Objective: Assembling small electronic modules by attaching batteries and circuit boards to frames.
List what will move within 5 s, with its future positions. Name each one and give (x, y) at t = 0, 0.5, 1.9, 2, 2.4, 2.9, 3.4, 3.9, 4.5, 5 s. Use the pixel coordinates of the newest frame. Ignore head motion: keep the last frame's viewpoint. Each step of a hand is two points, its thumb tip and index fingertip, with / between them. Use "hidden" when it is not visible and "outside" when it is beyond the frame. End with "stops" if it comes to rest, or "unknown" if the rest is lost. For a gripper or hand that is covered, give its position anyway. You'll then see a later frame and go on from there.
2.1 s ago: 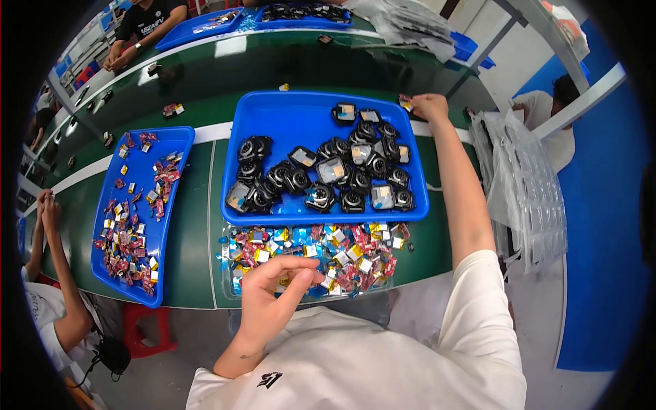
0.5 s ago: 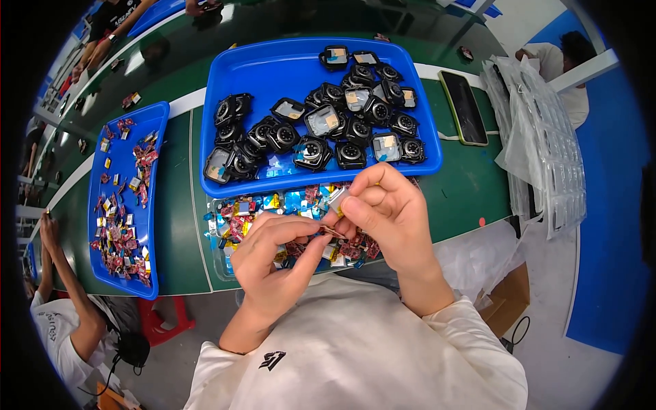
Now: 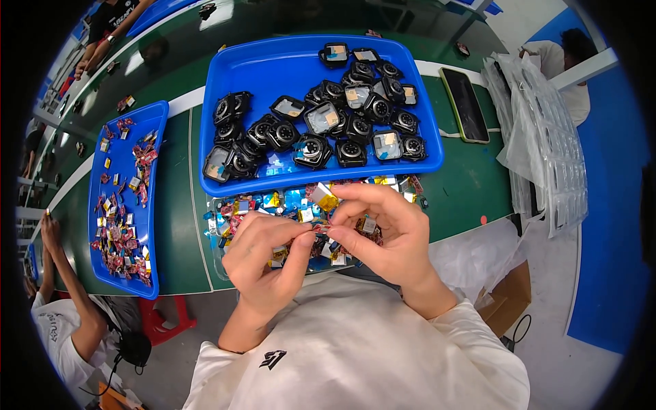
red circuit board with battery: (322, 225) (334, 232) (319, 242) (319, 242) (325, 246) (309, 244) (306, 243) (295, 246) (306, 228) (306, 224)
black watch case: (323, 119) (323, 119) (323, 119) (323, 119) (323, 119) (323, 119) (323, 119) (329, 153) (321, 217) (318, 218)
left hand: (307, 230)/(301, 229) (320, 250)/(320, 236) (313, 240)/(310, 236) (311, 238)/(307, 235) (319, 240)/(321, 238) (301, 237)/(303, 239) (302, 242)/(306, 240) (310, 246)/(304, 239) (311, 227)/(310, 221) (309, 225)/(307, 222)
right hand: (332, 233)/(333, 187) (340, 231)/(342, 217) (339, 240)/(334, 235) (340, 236)/(335, 231) (339, 236)/(337, 240) (352, 205)/(343, 197) (356, 159)/(327, 146) (340, 147)/(346, 135) (330, 227)/(314, 201) (326, 228)/(313, 201)

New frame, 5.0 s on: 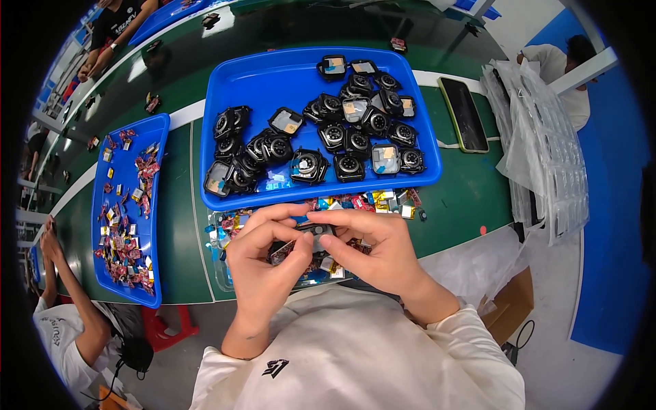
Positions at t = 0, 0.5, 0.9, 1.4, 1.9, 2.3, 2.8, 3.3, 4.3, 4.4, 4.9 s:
red circuit board with battery: (305, 238) (313, 228) (307, 240) (307, 248) (316, 241) (332, 273) (444, 47) (447, 57) (436, 56) stops
black watch case: (317, 233) (317, 226) (324, 229) (324, 234) (323, 236) (336, 264) (447, 49) (448, 58) (438, 58) stops
red circuit board with battery: hidden hidden hidden hidden hidden hidden hidden hidden (334, 237) (334, 238) (331, 252)
left hand: (308, 238)/(306, 236) (311, 237)/(306, 230) (310, 247)/(304, 232) (311, 253)/(308, 243) (315, 240)/(306, 232) (325, 269)/(324, 253) (305, 256)/(296, 222) (303, 256)/(297, 228) (324, 241)/(313, 231) (323, 250)/(329, 244) (312, 255)/(308, 243)
right hand: (324, 241)/(311, 215) (329, 229)/(321, 217) (331, 228)/(332, 210) (333, 231)/(340, 228) (333, 236)/(345, 227) (356, 280)/(337, 268) (446, 52)/(452, 47) (453, 64)/(457, 58) (338, 231)/(333, 215) (335, 231)/(331, 208) (339, 250)/(339, 240)

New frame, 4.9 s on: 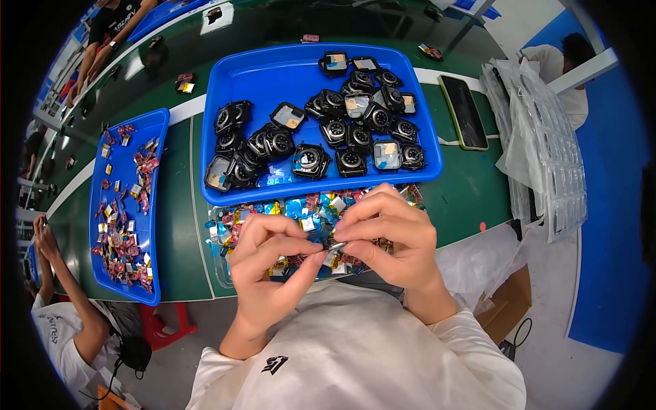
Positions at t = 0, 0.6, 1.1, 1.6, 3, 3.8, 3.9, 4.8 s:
red circuit board with battery: (334, 247) (339, 258) (333, 256) (314, 263) (320, 229) (335, 225) stops
black watch case: (386, 155) (386, 155) (386, 155) (386, 155) (335, 219) (355, 216) (356, 218) (343, 226)
left hand: (315, 251)/(311, 238) (327, 263)/(326, 257) (327, 265)/(326, 261) (317, 262)/(315, 257) (322, 226)/(322, 219) (326, 235)/(320, 223) (330, 241)/(324, 232) (331, 239)/(322, 229)
right hand: (343, 246)/(342, 235) (350, 250)/(345, 256) (341, 249)/(342, 253) (358, 202)/(359, 173) (340, 229)/(334, 201) (355, 213)/(359, 194) (354, 212)/(360, 193) (346, 238)/(346, 232)

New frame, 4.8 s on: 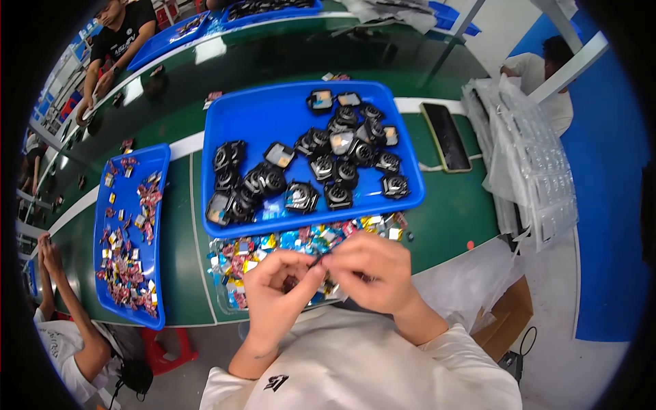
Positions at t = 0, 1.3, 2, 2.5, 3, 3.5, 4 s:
red circuit board with battery: (321, 259) (422, 87) stops
black watch case: (326, 257) (424, 89) stops
red circuit board with battery: hidden hidden (338, 237) (328, 245) (324, 249) (335, 253) (320, 275)
left hand: (320, 268)/(312, 260) (305, 276)/(295, 249) (306, 273)/(304, 260) (319, 264)/(306, 230) (316, 263)/(310, 250) (304, 266)/(301, 248) (313, 280)/(304, 272)
right hand: (333, 268)/(332, 262) (427, 114)/(427, 101) (351, 245)/(352, 235) (337, 246)/(340, 242) (335, 246)/(340, 244) (337, 255)/(340, 255) (332, 267)/(336, 266)

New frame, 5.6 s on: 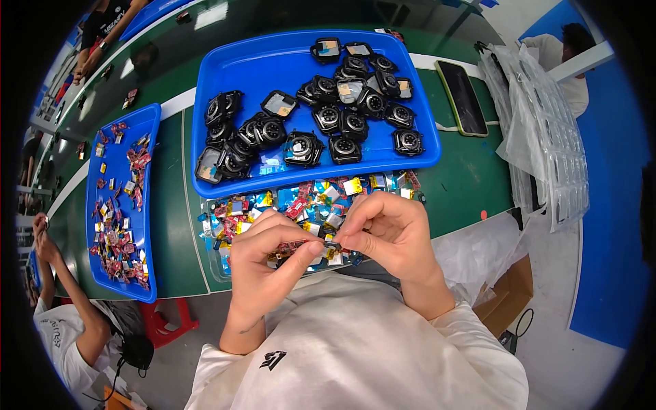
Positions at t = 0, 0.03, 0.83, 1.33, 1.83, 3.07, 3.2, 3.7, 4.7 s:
red circuit board with battery: (326, 244) (326, 244) (328, 234) (323, 242) (325, 242) (314, 243) (317, 241) (309, 235) (309, 221)
black watch case: (353, 124) (353, 124) (353, 124) (353, 124) (353, 124) (353, 124) (353, 124) (355, 182) (316, 216)
left hand: (320, 245)/(314, 241) (320, 245)/(315, 240) (320, 242)/(314, 237) (318, 244)/(316, 240) (318, 243)/(316, 237) (317, 244)/(316, 238) (320, 244)/(319, 238) (313, 235)/(307, 230) (310, 225)/(309, 216)
right hand: (345, 239)/(348, 231) (344, 240)/(348, 231) (341, 237)/(343, 217) (342, 240)/(345, 215) (341, 245)/(355, 222) (381, 146)/(354, 124) (376, 138)/(348, 117) (361, 186)/(354, 149) (326, 224)/(315, 198)

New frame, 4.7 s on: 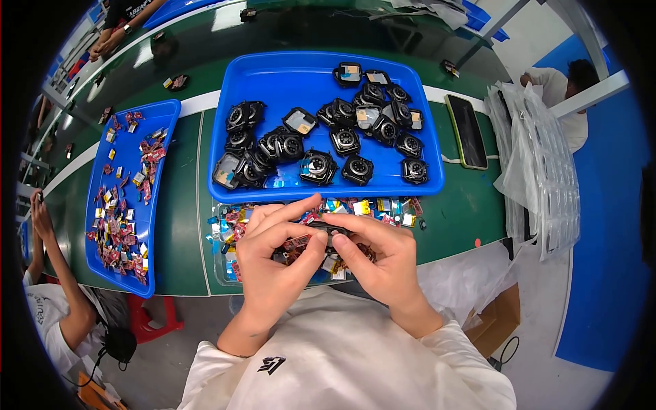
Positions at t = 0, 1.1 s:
red circuit board with battery: (320, 235) (337, 240)
black watch case: (328, 231) (354, 232)
left hand: (320, 239)/(321, 230) (329, 254)/(326, 243)
right hand: (336, 239)/(329, 214) (347, 229)/(351, 213)

